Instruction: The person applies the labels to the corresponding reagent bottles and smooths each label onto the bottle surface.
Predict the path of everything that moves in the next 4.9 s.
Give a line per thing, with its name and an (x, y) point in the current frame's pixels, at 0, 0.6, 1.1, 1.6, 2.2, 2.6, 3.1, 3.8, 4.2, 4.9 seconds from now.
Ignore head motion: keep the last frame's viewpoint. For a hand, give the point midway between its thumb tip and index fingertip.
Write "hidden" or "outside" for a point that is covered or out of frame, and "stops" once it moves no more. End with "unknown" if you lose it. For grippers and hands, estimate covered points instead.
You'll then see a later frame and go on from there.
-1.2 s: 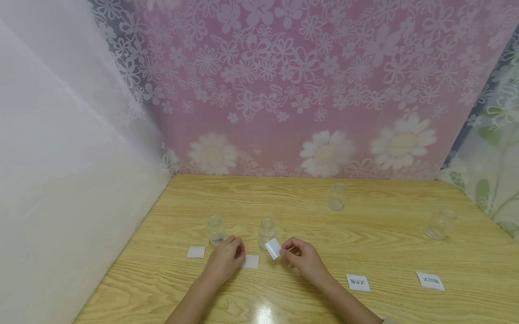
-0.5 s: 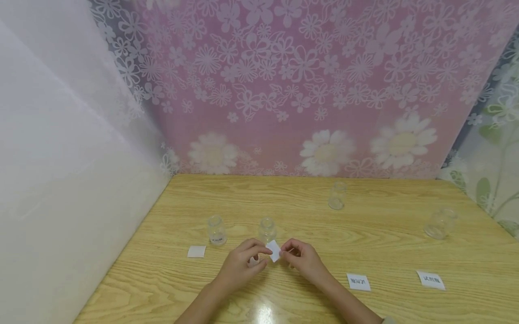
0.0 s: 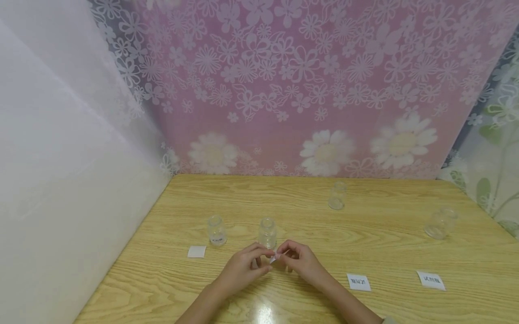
white printed sticker label: (273, 257) (272, 248) (271, 248) (268, 245) stops
left hand: (279, 261) (272, 251) (270, 247) (266, 245) (267, 242) (266, 242) (267, 241) (266, 240) (267, 231) (266, 232)
right hand: (281, 255) (284, 248) (283, 246) (281, 246) (282, 245) (282, 244) (281, 242) (282, 240) (276, 234) (276, 234)

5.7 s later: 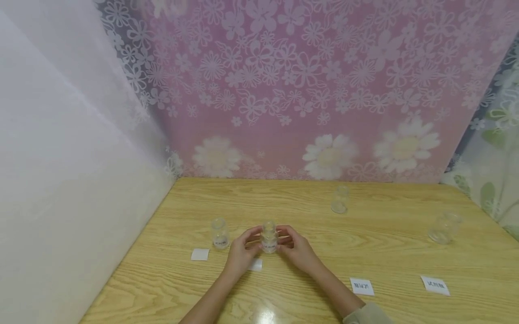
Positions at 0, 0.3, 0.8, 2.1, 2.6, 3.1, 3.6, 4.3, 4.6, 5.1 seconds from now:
small clear glass reagent bottle: (340, 200) (340, 200) hidden (341, 203) (342, 211) (342, 216) (341, 223) (339, 233) (338, 236) (336, 241)
left hand: (268, 236) (264, 233) (293, 205) (343, 200) (343, 208) (343, 215) (343, 220) (340, 230) (339, 233) (338, 238)
right hand: (281, 237) (286, 236) (342, 202) (354, 199) (353, 207) (354, 214) (352, 219) (352, 229) (351, 233) (348, 236)

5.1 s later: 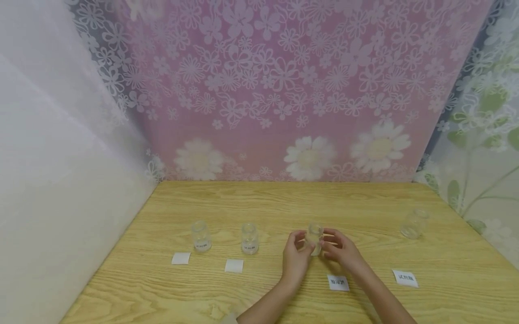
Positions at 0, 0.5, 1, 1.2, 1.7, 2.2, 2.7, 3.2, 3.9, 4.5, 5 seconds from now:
white printed sticker label: (338, 283) (338, 283) (338, 283) (337, 282) (337, 280) (336, 281) (332, 277) (332, 272) (331, 267) stops
left hand: (315, 236) (312, 236) (335, 269) (337, 277) (336, 285) (340, 278) (336, 276) (330, 269) (326, 261) (328, 265) (328, 265)
right hand: (325, 234) (328, 235) (344, 268) (344, 276) (344, 269) (343, 271) (340, 270) (335, 264) (332, 261) stops

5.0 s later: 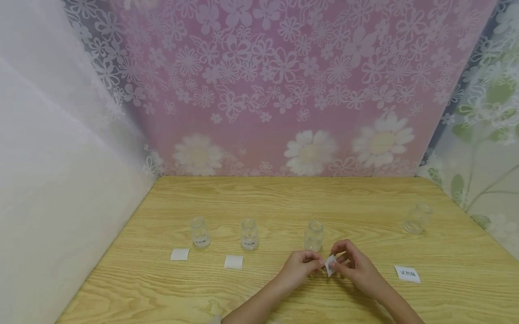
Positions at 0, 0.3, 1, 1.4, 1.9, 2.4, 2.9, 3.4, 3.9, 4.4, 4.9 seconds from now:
white printed sticker label: (330, 265) (327, 266) (327, 263) (327, 259) (325, 255) stops
glossy white label backing paper: hidden hidden hidden (322, 258) (305, 256) (293, 270) (291, 271) (299, 275) stops
left hand: (329, 262) (330, 260) (329, 259) (322, 253) (302, 252) (289, 262) (288, 260) (308, 255) (327, 262) (328, 259) (324, 257)

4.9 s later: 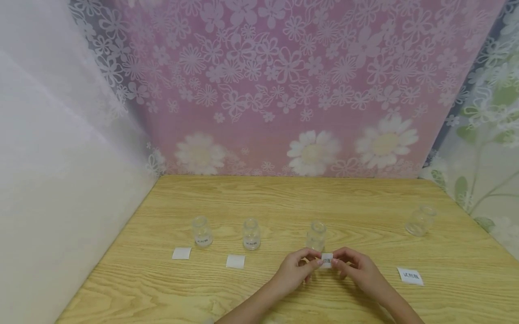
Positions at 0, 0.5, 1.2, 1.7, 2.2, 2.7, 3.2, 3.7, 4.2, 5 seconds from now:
white printed sticker label: (326, 260) (321, 257) (317, 248) stops
left hand: (327, 258) (320, 256) (316, 248) (316, 248) (318, 249) (317, 247) (319, 238) stops
right hand: (337, 259) (334, 252) (330, 249) (330, 248) (332, 248) (333, 247) (329, 239) stops

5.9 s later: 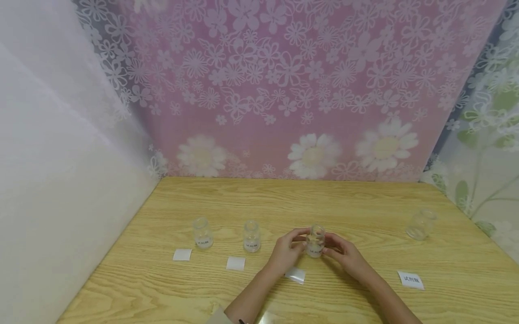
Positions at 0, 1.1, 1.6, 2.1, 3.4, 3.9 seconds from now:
small clear glass reagent bottle: (421, 224) (421, 224) (421, 224) (426, 226) (407, 237) (395, 242)
left hand: (314, 235) (357, 204) (412, 217) (425, 230) (407, 236) (396, 236)
right hand: (325, 241) (424, 214) (439, 218) (438, 221) (422, 236) (407, 238)

